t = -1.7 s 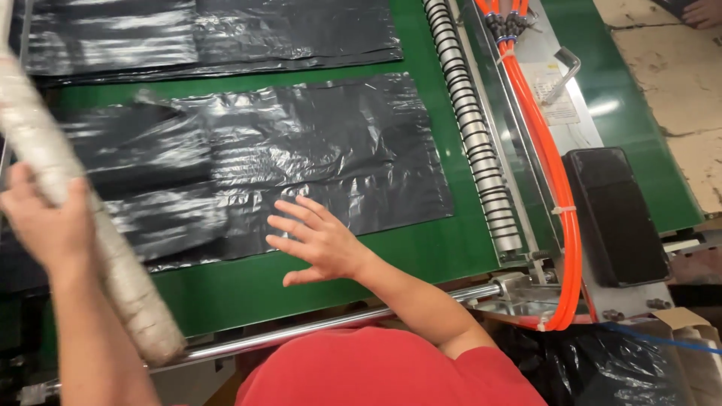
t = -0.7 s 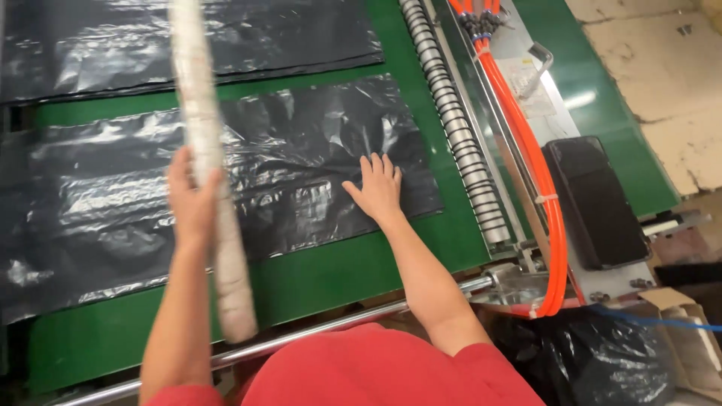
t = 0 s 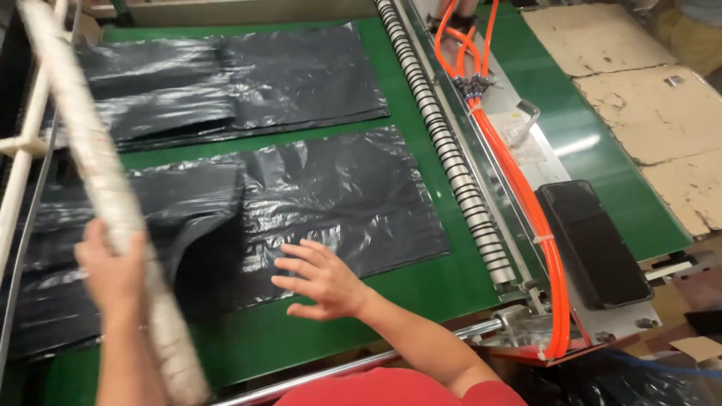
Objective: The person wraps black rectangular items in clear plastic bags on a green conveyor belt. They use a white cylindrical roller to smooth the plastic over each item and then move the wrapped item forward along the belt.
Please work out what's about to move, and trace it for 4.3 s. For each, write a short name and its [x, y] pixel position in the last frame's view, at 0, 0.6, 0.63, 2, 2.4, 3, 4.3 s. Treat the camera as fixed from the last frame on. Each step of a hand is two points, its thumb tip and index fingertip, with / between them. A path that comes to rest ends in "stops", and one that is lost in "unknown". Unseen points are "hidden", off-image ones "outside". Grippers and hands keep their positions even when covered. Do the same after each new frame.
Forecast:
white cylindrical roller: [111, 197] [350, 206] [345, 205] [286, 186] [317, 185] [63, 277] [252, 165]
stack of black plastic bags: [237, 226] [237, 226] [237, 226] [237, 226] [247, 218] [230, 213] [227, 213]
left hand: [139, 236]/[104, 222] [344, 231]/[334, 207] [344, 226]/[332, 204] [290, 207]/[273, 191] [315, 208]/[301, 187] [88, 245]/[51, 228] [254, 206]/[235, 183]
right hand: [285, 308]/[276, 281] [340, 225]/[349, 228] [343, 221]/[352, 226] [303, 258]/[307, 243] [396, 204]/[404, 204] [385, 161]/[385, 158] [351, 195]/[358, 172]

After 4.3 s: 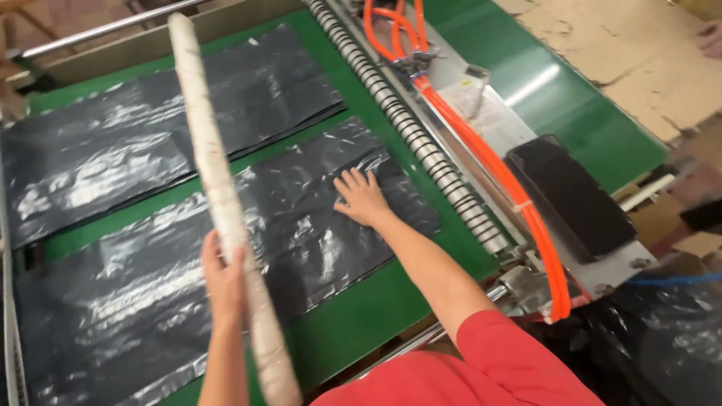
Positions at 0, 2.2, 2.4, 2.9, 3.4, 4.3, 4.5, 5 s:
white cylindrical roller: [226, 209] [57, 365] [73, 388] [48, 330] [286, 197] [102, 309] [55, 341] outside
stack of black plastic bags: [214, 265] [477, 81] [477, 81] [477, 81] [477, 81] [477, 81] hidden hidden
stack of black plastic bags: hidden hidden hidden [104, 328] [104, 328] [207, 273] [214, 267] [203, 277]
left hand: [240, 249]/[213, 231] [54, 349]/[56, 348] [32, 367]/[47, 369] [68, 330]/[24, 324] [303, 224]/[284, 208] [113, 327]/[88, 319] [66, 359]/[37, 352] outside
right hand: [335, 205]/[335, 180] [321, 318]/[284, 247] [330, 268]/[293, 230] [311, 280]/[303, 225] [323, 272]/[322, 254] [329, 287]/[325, 281] [322, 290]/[321, 279] [314, 249]/[316, 211]

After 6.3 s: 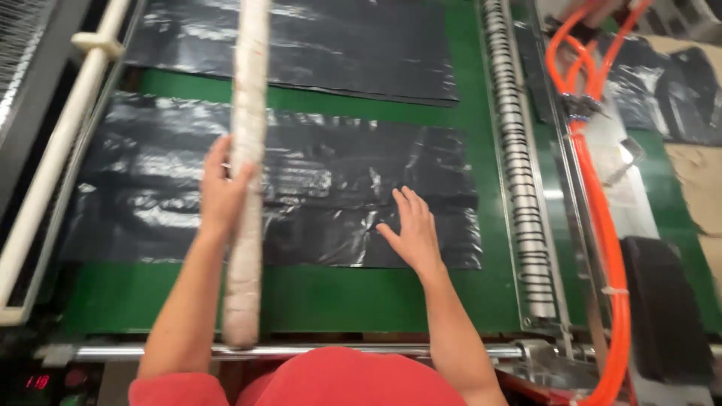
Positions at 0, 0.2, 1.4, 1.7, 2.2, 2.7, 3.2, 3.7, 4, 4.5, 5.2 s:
white cylindrical roller: [247, 152] [148, 166] [371, 178] [267, 150] [128, 186] [378, 181] [333, 146] [119, 225] [199, 134] [407, 179] [144, 152]
stack of black plastic bags: [276, 186] [276, 186] [285, 191] [296, 188] [290, 187] [300, 201] [284, 191] [316, 195] stops
left hand: [251, 165]/[228, 138] [163, 168]/[123, 140] [373, 196]/[361, 169] [271, 174]/[249, 145] [133, 147]/[120, 166] [371, 193]/[364, 181] [333, 173]/[314, 146] [129, 166]/[120, 192] [216, 163]/[192, 150] [407, 193]/[395, 178] [158, 167]/[122, 137]
right hand: [380, 226]/[396, 192] [356, 239]/[368, 201] [387, 218]/[403, 200] [384, 243]/[387, 226] [386, 255]/[394, 249] [354, 287]/[366, 259] [396, 231]/[410, 216] [369, 254]/[398, 195] [382, 284]/[399, 223] [374, 255]/[383, 229] [375, 233]/[386, 205]

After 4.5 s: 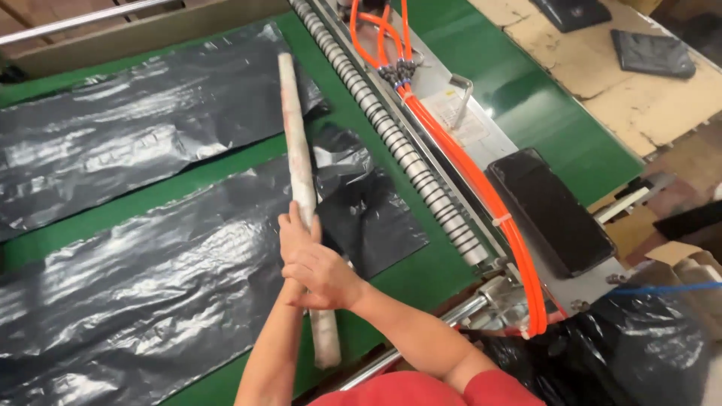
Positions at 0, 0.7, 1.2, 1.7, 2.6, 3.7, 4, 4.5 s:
white cylindrical roller: [303, 203] outside [72, 280] [302, 209] outside [192, 231] outside [83, 287]
stack of black plastic bags: [203, 276] [203, 276] [203, 276] [199, 285] [173, 305] [188, 290] [181, 298] [181, 298]
left hand: [309, 216]/[294, 207] [26, 348]/outside [107, 306]/[68, 302] [313, 230]/[290, 214] outside [206, 249]/[171, 235] [17, 353]/outside [114, 300]/[69, 298]
right hand: [284, 305]/[284, 273] [293, 273]/[290, 241] [277, 344]/[264, 299] [319, 254]/[333, 235] [262, 345]/[245, 306] [319, 257]/[321, 221] [270, 306]/[254, 273] [260, 361]/[238, 326]

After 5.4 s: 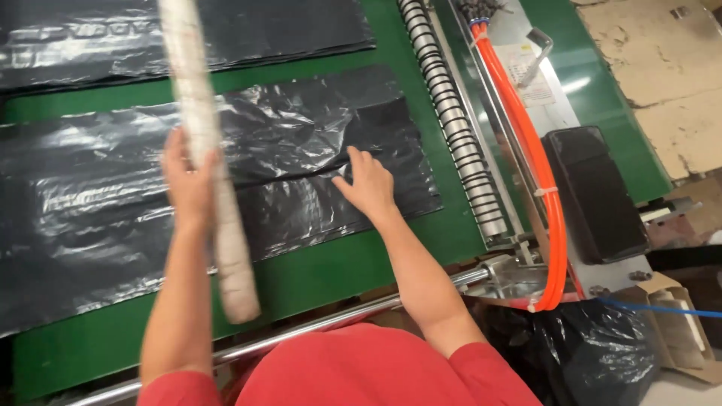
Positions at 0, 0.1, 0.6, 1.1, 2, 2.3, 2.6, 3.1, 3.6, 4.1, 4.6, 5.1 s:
white cylindrical roller: [203, 135] [98, 154] [43, 247] [285, 157] [61, 186] [27, 263] [149, 148] [316, 150] [87, 167] outside [164, 148] [139, 143]
stack of black plastic bags: [220, 186] [220, 183] [220, 183] [220, 183] [220, 183] [220, 183] [220, 183] [212, 191] [215, 188] [593, 115] stops
left hand: [215, 153]/[181, 132] [114, 160]/[64, 143] [14, 205]/[37, 223] [290, 159]/[273, 140] [73, 182]/[19, 164] outside [172, 177]/[128, 161] [321, 171]/[304, 147] [107, 189]/[63, 166] [22, 200]/outside [181, 183]/[149, 162] [161, 185]/[126, 164]
right hand: [336, 181]/[350, 150] [306, 197]/[309, 161] [267, 262]/[256, 232] [302, 218]/[313, 214] [317, 191]/[324, 161] [264, 248]/[258, 220] [285, 234]/[285, 210] [332, 197]/[345, 177] [332, 209]/[357, 215] [265, 261]/[260, 229] [292, 206]/[296, 170] [296, 194]/[299, 174]

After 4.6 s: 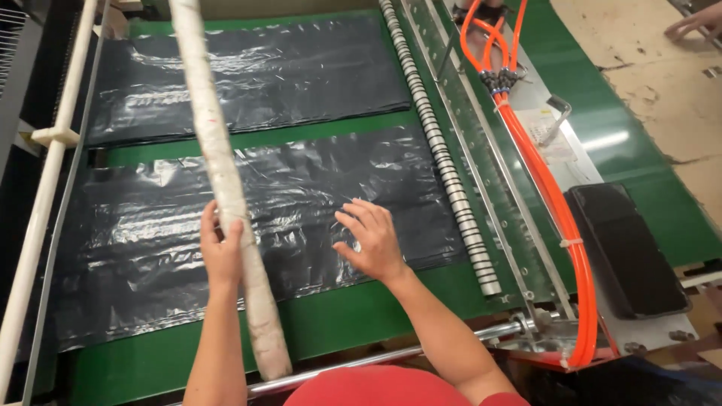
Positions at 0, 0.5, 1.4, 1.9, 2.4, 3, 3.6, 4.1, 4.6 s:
white cylindrical roller: [228, 192] [209, 187] [148, 198] [157, 200] [346, 202] [131, 243] [146, 224] [156, 211] [355, 213]
stack of black plastic bags: hidden hidden hidden [170, 225] [246, 217] [266, 214] [262, 227] stops
left hand: [237, 222]/[214, 203] [222, 222]/[196, 204] [166, 226]/[133, 213] [176, 221]/[141, 205] [347, 221]/[336, 196] [131, 231]/[117, 230] unknown
right hand: [332, 245]/[336, 213] [335, 235]/[338, 217] [314, 263]/[314, 232] [293, 293]/[288, 260] [358, 249]/[361, 238] [363, 251]/[362, 255] [323, 265]/[322, 240] [321, 301]/[318, 255] [341, 245]/[358, 253]

